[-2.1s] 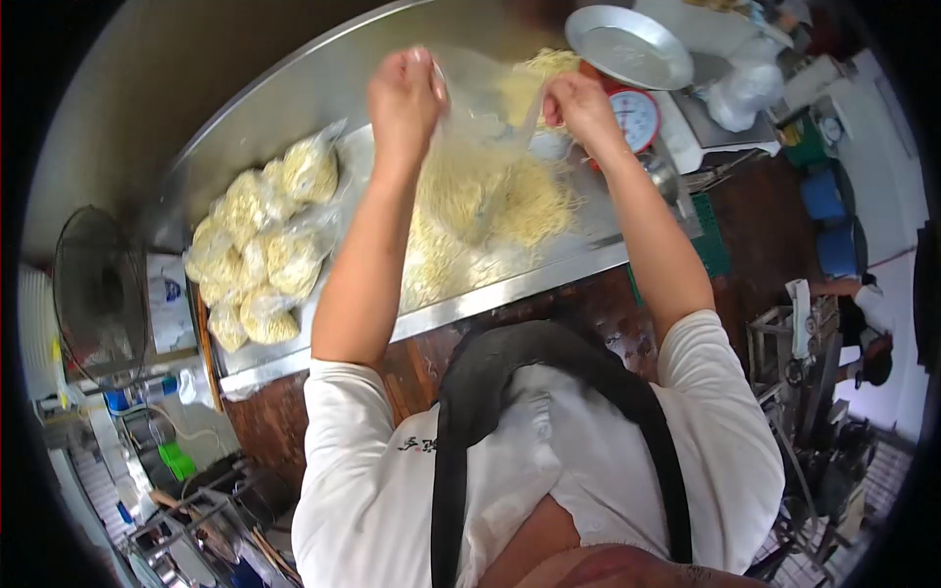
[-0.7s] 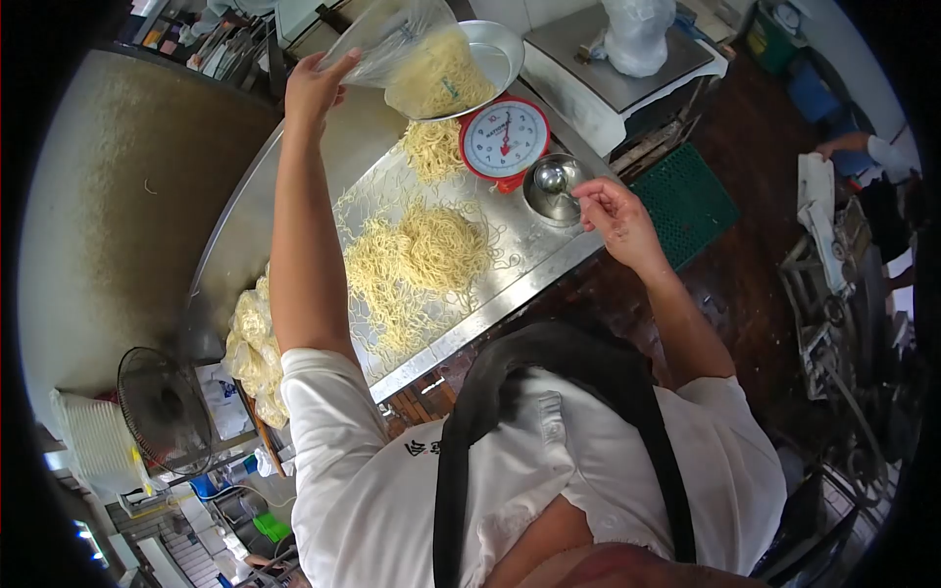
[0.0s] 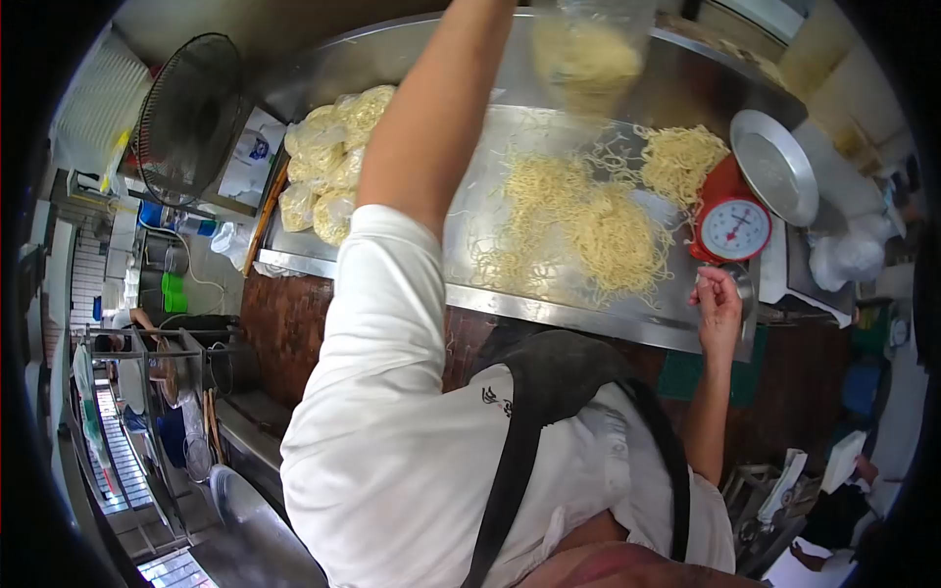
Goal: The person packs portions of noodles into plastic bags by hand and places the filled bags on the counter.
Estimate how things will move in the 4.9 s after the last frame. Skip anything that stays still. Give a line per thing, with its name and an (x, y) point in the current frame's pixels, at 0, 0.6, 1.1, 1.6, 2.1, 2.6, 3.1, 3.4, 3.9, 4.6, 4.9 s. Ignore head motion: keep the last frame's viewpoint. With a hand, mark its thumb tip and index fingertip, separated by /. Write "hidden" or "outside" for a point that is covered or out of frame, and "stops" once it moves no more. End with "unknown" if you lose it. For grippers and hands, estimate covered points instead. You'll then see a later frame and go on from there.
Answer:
clear plastic bag of noodles: (608, 81) (341, 100) stops
clear plastic bag: hidden hidden hidden (885, 251) (887, 247) (886, 248) (861, 264) (695, 316) (433, 244) (500, 117) (451, 142)
bunch of thin yellow noodles: (617, 238) (617, 238) (617, 238) (617, 238) (617, 238) (617, 238) (617, 238) (617, 238) (607, 228) (562, 222) (551, 240)

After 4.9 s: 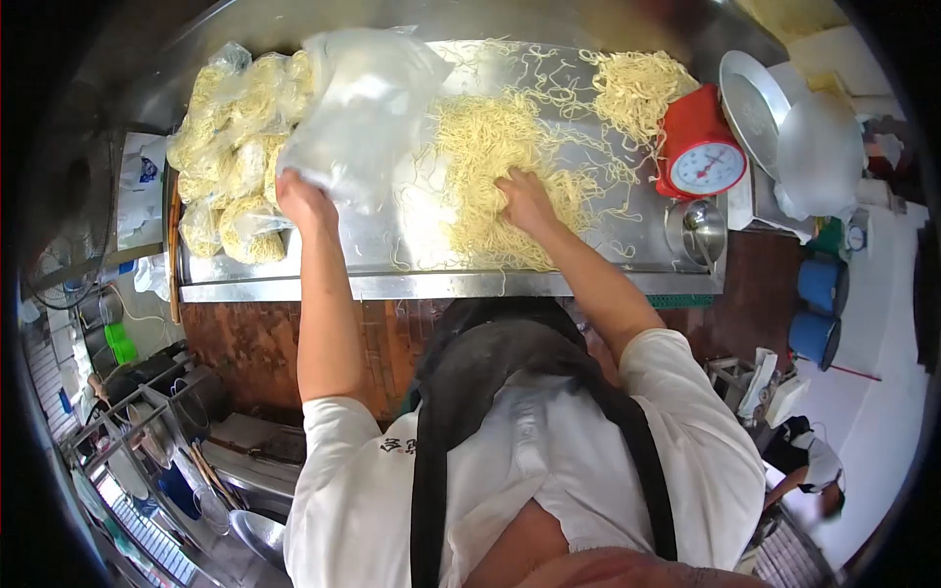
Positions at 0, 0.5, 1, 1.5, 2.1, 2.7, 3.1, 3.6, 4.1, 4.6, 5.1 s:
clear plastic bag: (365, 115) (341, 248) (476, 109) (476, 151) (476, 149) (471, 155) (481, 170) (474, 164) (472, 168) (486, 140) (541, 177)
bunch of thin yellow noodles: (503, 198) (492, 206) (490, 191) (484, 185) (480, 171) (478, 173) (481, 170) (472, 165) (471, 168) (481, 149) (543, 187)
left hand: (294, 165)/(300, 153) (278, 228)/(281, 231) (435, 82)/(440, 88) (449, 176)/(451, 160) (463, 162)/(467, 151) (466, 139)/(477, 133) (446, 147)/(456, 141) (427, 145)/(442, 142) (422, 140)/(440, 140) (435, 97)/(451, 105) (517, 131)/(516, 141)
right hand: (502, 218)/(498, 184) (489, 225)/(477, 188) (512, 213)/(497, 167) (501, 195)/(500, 168) (478, 169)/(480, 151) (486, 160)/(480, 145) (498, 203)/(508, 185) (510, 188)/(514, 177) (490, 170)/(470, 142) (542, 131)/(540, 111) (610, 168)/(609, 166)

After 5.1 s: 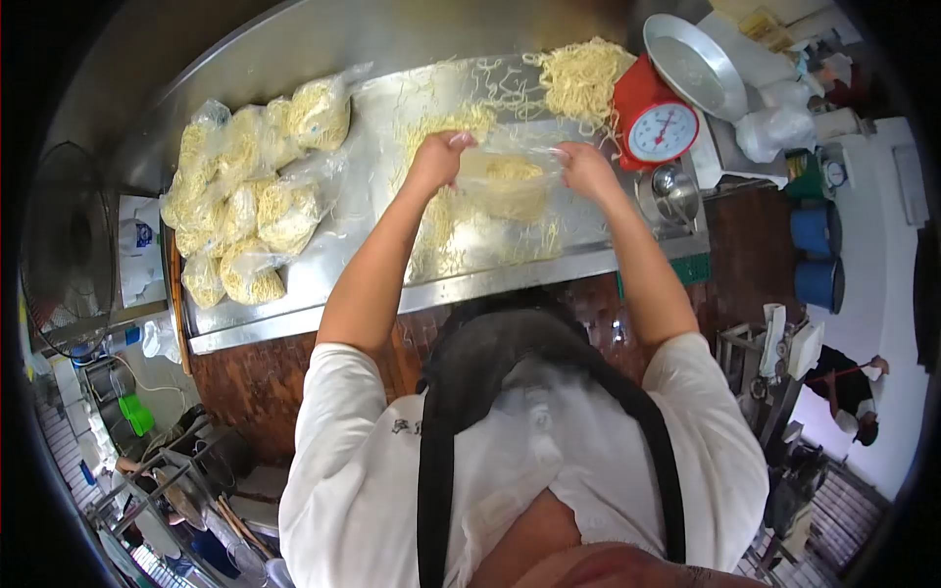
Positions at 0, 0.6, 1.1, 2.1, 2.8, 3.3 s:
clear plastic bag: (509, 176) (715, 37) (710, 68) stops
bunch of thin yellow noodles: (513, 185) (709, 42) (682, 61) stops
pile of thick yellow noodles: (584, 81) (584, 81) (584, 81) (557, 144) (570, 148) (570, 148)
left hand: (469, 129)/(472, 139) outside (526, 201)/(525, 190) (508, 185)/(510, 180) (553, 178)/(553, 174) (572, 179)/(571, 175)
right hand: (561, 145)/(562, 145) (871, 176)/(891, 140) (583, 171)/(599, 141) (577, 143)/(577, 122) (811, 141)/(820, 138) (756, 153)/(749, 149)

